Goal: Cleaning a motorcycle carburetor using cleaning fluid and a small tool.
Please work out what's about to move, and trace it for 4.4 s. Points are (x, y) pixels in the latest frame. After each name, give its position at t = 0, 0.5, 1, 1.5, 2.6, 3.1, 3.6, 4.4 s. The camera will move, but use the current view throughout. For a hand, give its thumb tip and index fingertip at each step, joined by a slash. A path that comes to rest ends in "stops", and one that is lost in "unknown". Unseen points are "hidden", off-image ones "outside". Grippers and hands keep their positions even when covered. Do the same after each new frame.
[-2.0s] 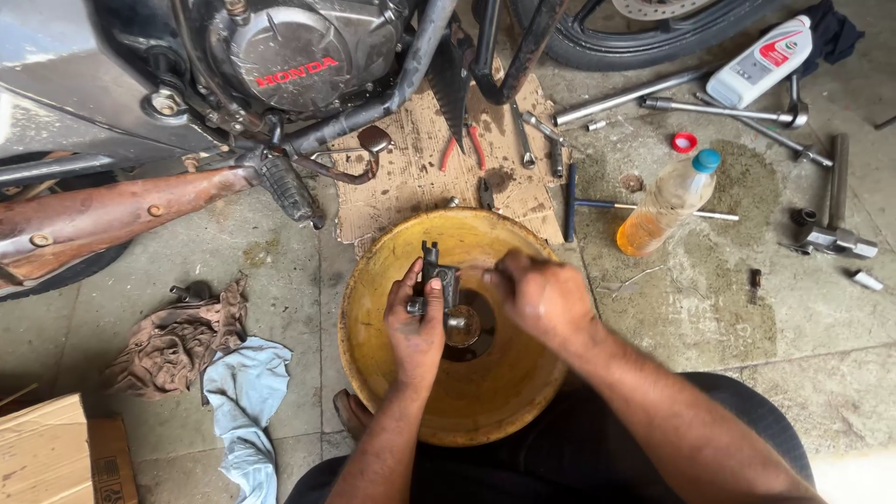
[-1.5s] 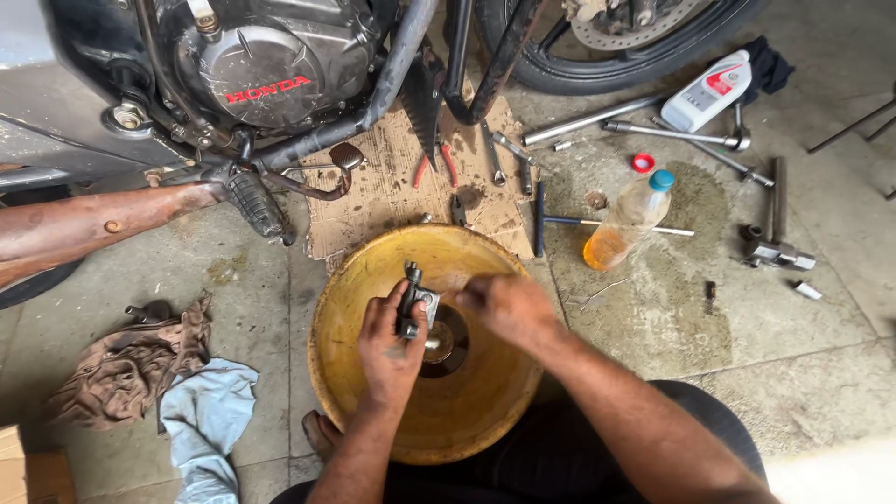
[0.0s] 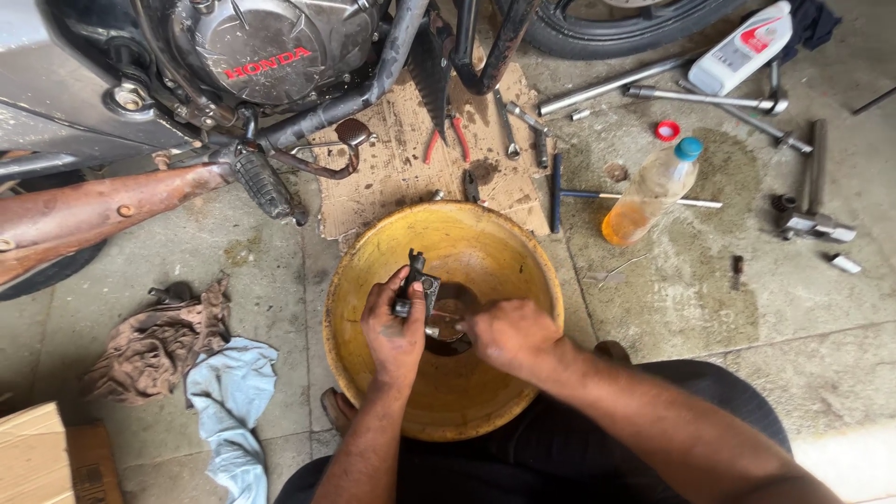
dark metal carburetor part: (419, 291) (432, 295) (408, 291) (407, 289) (407, 289) (438, 292) stops
orange toothbrush: (462, 326) (473, 283) (490, 250) (464, 275) (465, 272) (479, 271) (469, 292) (473, 294)
left hand: (416, 287)/(406, 270) (426, 288)/(419, 273) (388, 278)/(390, 263) (377, 272)/(401, 255) (376, 274)/(401, 256) (422, 287)/(418, 266) (420, 288)/(422, 273) (414, 285)/(418, 274)
right hand: (473, 327)/(474, 310) (480, 292)/(491, 289) (502, 263)/(505, 249) (489, 287)/(494, 271) (492, 285)/(496, 269) (495, 282)/(499, 271) (485, 300)/(490, 286) (489, 311)/(492, 293)

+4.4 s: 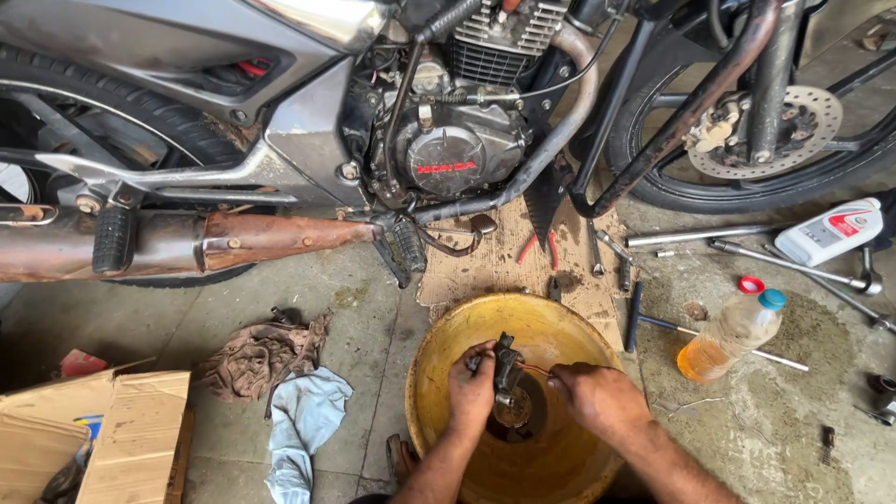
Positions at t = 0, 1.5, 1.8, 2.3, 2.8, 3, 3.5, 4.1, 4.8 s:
dark metal carburetor part: (504, 367) (464, 329) (472, 327) (478, 330) (482, 344) (486, 346) (491, 346) (487, 342) (484, 339)
clear plastic bottle with blue cap: (729, 337) (723, 315) (775, 300) (553, 476) (530, 445) (534, 445) (537, 447) stops
left hand: (490, 353)/(494, 345) (450, 310)/(457, 309) (457, 308)/(466, 302) (467, 309)/(476, 304) (471, 322)/(481, 319) (474, 323)/(485, 321) (479, 322)/(488, 321) (475, 318)/(484, 318) (472, 317)/(481, 317)
right hand: (553, 390)/(557, 376) (689, 327)/(720, 307) (752, 304)/(792, 302) (588, 468)/(563, 486) (553, 465)/(520, 486) (559, 466)/(527, 490) (562, 472)/(530, 490) (565, 474)/(532, 492) (569, 476)/(535, 492)

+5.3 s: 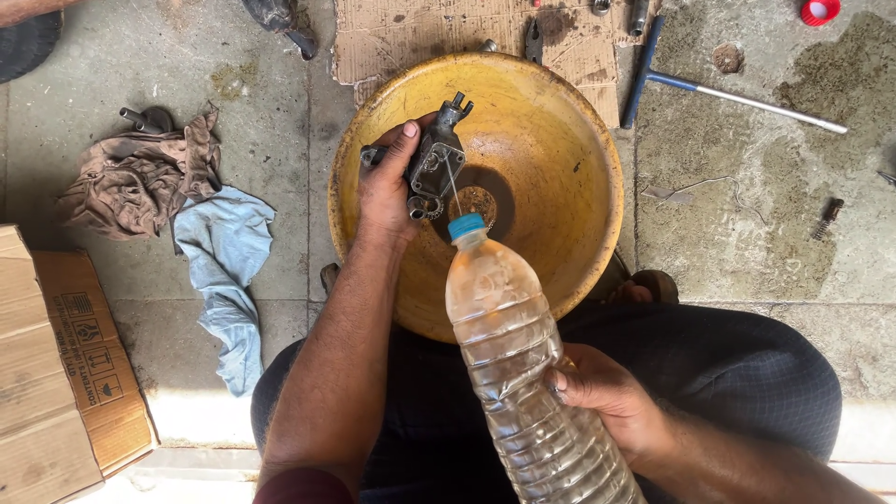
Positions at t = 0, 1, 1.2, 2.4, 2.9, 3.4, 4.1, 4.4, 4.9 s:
clear plastic bottle with blue cap: (525, 372) (515, 389) (511, 392) (517, 381) (525, 378) (519, 382) (511, 392) (518, 383) (517, 383)
left hand: (413, 126)/(432, 120) (413, 140)/(436, 131) (415, 146)/(438, 136) (425, 137)/(443, 129) (421, 139)/(434, 131) (432, 151)/(414, 139) (415, 134)/(417, 137) (414, 136)/(419, 142) (431, 132)/(455, 128)
right hand: (561, 374)/(510, 370) (548, 375)/(494, 396) (556, 387)/(499, 401) (560, 393)/(511, 383) (563, 384)/(517, 385) (555, 378)/(513, 388) (550, 380)/(499, 390) (556, 367)/(502, 383) (551, 384)/(508, 384)

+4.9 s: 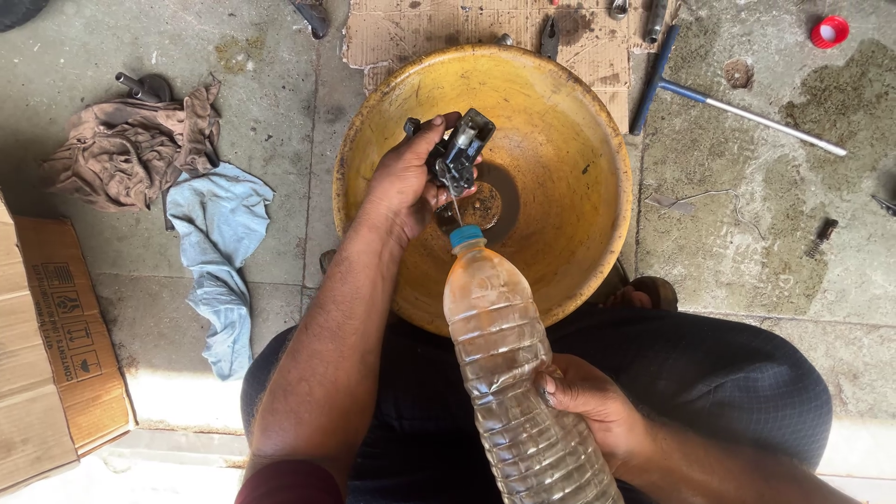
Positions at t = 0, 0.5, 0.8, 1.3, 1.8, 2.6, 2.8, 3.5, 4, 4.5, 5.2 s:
dark metal carburetor part: (459, 150) (466, 145) (475, 145) (484, 138) (490, 141) (496, 137) (496, 136) (489, 107) (470, 101) (482, 97) (469, 96)
clear plastic bottle with blue cap: (514, 378) (516, 375) (519, 361) (545, 342) (555, 338) (560, 337) (562, 337) (561, 334) (570, 330) (563, 336) (564, 341)
left hand: (439, 121)/(462, 120) (449, 120)/(454, 108) (462, 126)/(475, 125) (485, 119)/(495, 126) (485, 111)/(493, 122) (483, 106)/(499, 118) (482, 99)/(498, 120) (465, 87)/(509, 96) (425, 85)/(485, 87) (458, 113)/(486, 77) (456, 106)/(450, 61)
right hand: (549, 379)/(503, 378) (550, 361)/(503, 371) (555, 364)/(499, 376) (578, 354)/(530, 350) (594, 354)/(540, 349) (596, 351)/(543, 342) (598, 352)/(545, 344) (605, 339)/(540, 342) (610, 338)/(551, 340) (606, 365)/(546, 346) (610, 330)/(522, 341)

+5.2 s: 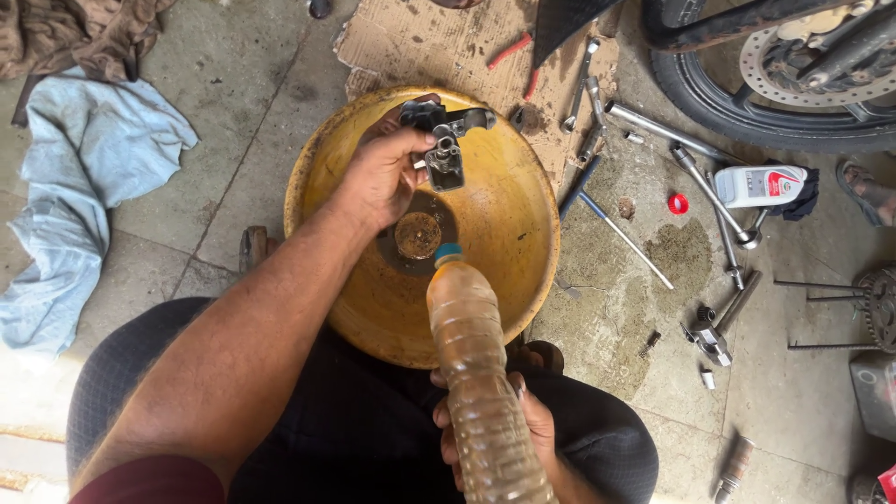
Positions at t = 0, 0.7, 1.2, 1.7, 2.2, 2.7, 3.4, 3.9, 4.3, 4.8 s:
dark metal carburetor part: (442, 143) (449, 158) (448, 166) (449, 173) (451, 176) (448, 178) (454, 181) (456, 184) (459, 185) (467, 169)
left hand: (431, 146)/(434, 107) (445, 149)/(455, 118) (451, 149)/(454, 142) (454, 155)/(457, 146) (457, 159)/(460, 148) (455, 154)/(457, 159) (463, 156)/(469, 155) (466, 161)/(472, 159) (468, 164)/(473, 158) (480, 180)/(489, 130)
right hand: (524, 375)/(436, 376) (520, 393)/(448, 380) (523, 392)/(451, 379) (523, 397)/(453, 383) (522, 397)/(452, 384) (524, 393)/(455, 381) (520, 397)/(452, 390) (523, 400)/(457, 391) (522, 401)/(460, 396) (509, 415)/(434, 401)

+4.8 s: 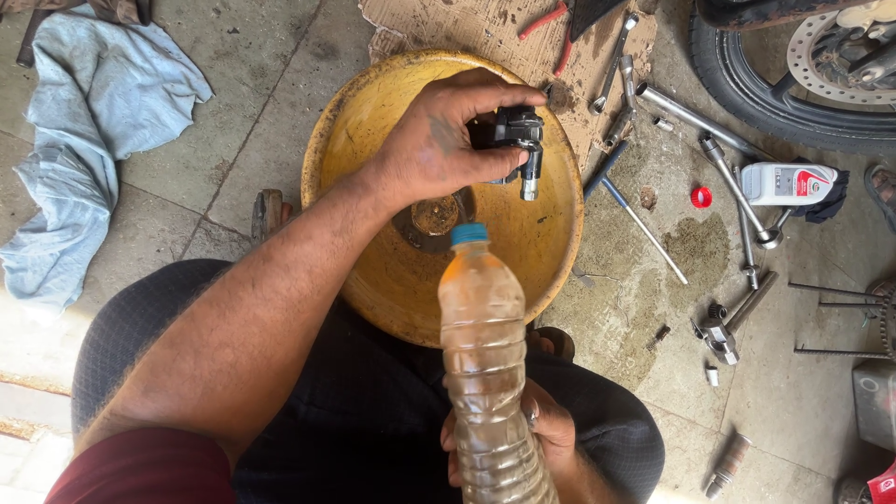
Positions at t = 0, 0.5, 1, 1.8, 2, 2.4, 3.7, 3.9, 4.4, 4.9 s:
dark metal carburetor part: (512, 144) (473, 113) (509, 121) (486, 140) (492, 130) (516, 127) (496, 142) (492, 137) (486, 141) (486, 141)
clear plastic bottle with blue cap: (486, 370) (488, 369) (496, 370) (502, 363) (503, 364) (495, 362) (485, 367) (490, 365) (487, 369) (482, 371)
left hand: (525, 157)/(542, 104) (470, 58)/(484, 80) (508, 83)/(528, 53) (489, 91)/(505, 89) (484, 70)/(504, 72) (502, 74)/(527, 55) (500, 131)/(516, 98) (496, 122)/(511, 94) (492, 116)/(509, 92) (491, 116)/(509, 92)
right hand: (532, 403)/(453, 381) (543, 408)/(457, 383) (542, 426)/(457, 389) (553, 431)/(462, 378) (553, 434)/(460, 388) (546, 433)/(458, 380) (524, 403)/(462, 378) (529, 403)/(466, 376) (528, 408)/(462, 375) (524, 409)/(459, 377)

